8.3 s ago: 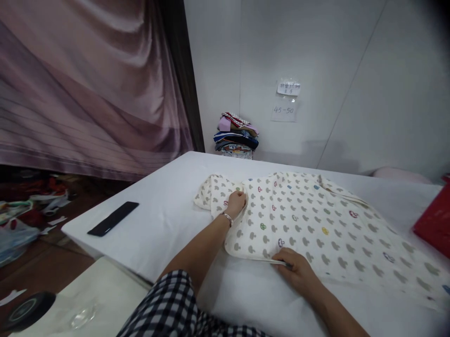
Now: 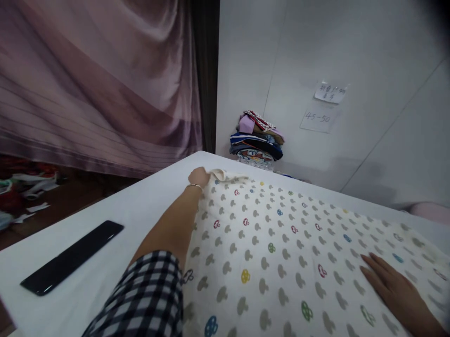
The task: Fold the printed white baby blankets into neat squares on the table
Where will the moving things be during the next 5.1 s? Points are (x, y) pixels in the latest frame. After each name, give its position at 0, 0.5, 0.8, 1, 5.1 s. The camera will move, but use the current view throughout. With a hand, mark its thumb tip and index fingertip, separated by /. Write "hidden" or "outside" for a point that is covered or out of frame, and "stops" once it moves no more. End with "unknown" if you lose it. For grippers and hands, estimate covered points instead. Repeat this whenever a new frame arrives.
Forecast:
white mushroom-print baby blanket: (292, 253) (290, 250) (294, 251) (294, 249) (325, 288)
left hand: (209, 176)/(206, 176) (221, 188)/(218, 182) (221, 192)/(218, 185) (224, 207)/(221, 195) (187, 268)/(180, 249)

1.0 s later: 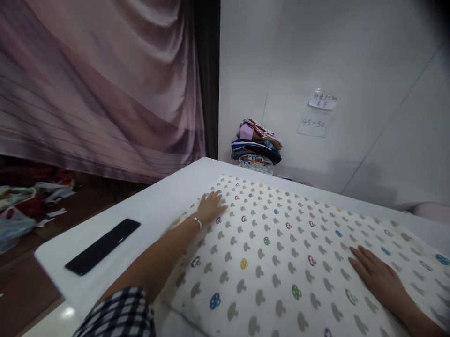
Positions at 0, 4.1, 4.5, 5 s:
white mushroom-print baby blanket: (290, 245) (314, 278) (312, 271) (288, 244)
left hand: (225, 207)/(222, 197) (194, 256)/(188, 241) (154, 259)/(147, 257) unknown

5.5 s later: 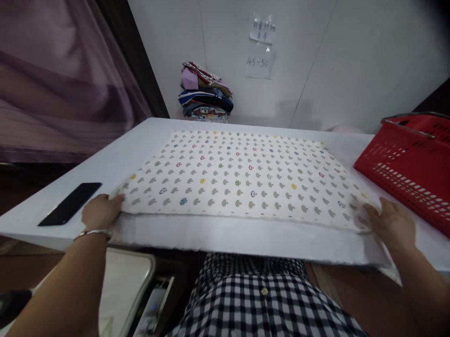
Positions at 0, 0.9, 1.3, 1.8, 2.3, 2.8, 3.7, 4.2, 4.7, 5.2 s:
left hand: (124, 196)/(113, 202) (227, 213)/(228, 212) (227, 212)/(229, 213) (244, 217)/(246, 218) (247, 216)/(248, 220) (252, 216)/(252, 219) (250, 222)/(250, 220) (205, 212)/(208, 211) (161, 216)/(168, 209) (116, 200)/(121, 207)

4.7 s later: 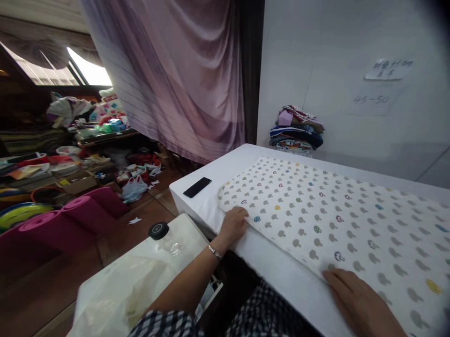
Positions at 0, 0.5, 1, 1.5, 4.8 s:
white mushroom-print baby blanket: (337, 213) (336, 211) (336, 211) (335, 211) (352, 227)
left hand: (240, 219)/(247, 216) (218, 193)/(218, 198) (212, 194)/(213, 197) (215, 189)/(213, 191) (252, 165)/(250, 171)
right hand: (338, 289)/(323, 275) (308, 266)/(298, 260) (304, 266)/(297, 259) (306, 267)/(297, 259) (328, 272)/(319, 250)

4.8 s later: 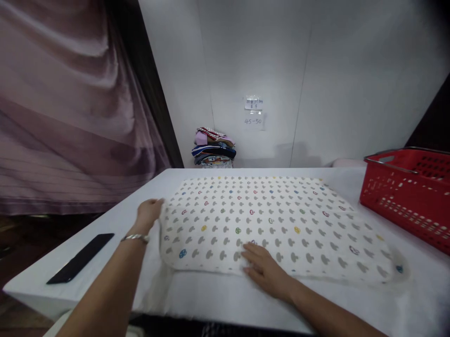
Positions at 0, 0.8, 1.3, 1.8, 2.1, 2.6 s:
white mushroom-print baby blanket: (260, 218) (285, 215) (286, 215) (301, 214) stops
left hand: (164, 200)/(164, 206) (311, 260)/(317, 248) (280, 261)/(291, 248) (258, 259)/(269, 253) (252, 257)/(260, 254) (255, 261)/(258, 256)
right hand: (247, 270)/(240, 253) (310, 235)/(305, 236) (306, 232)/(299, 222) (398, 255)/(386, 239) (383, 250)/(374, 240) (387, 253)/(389, 253)

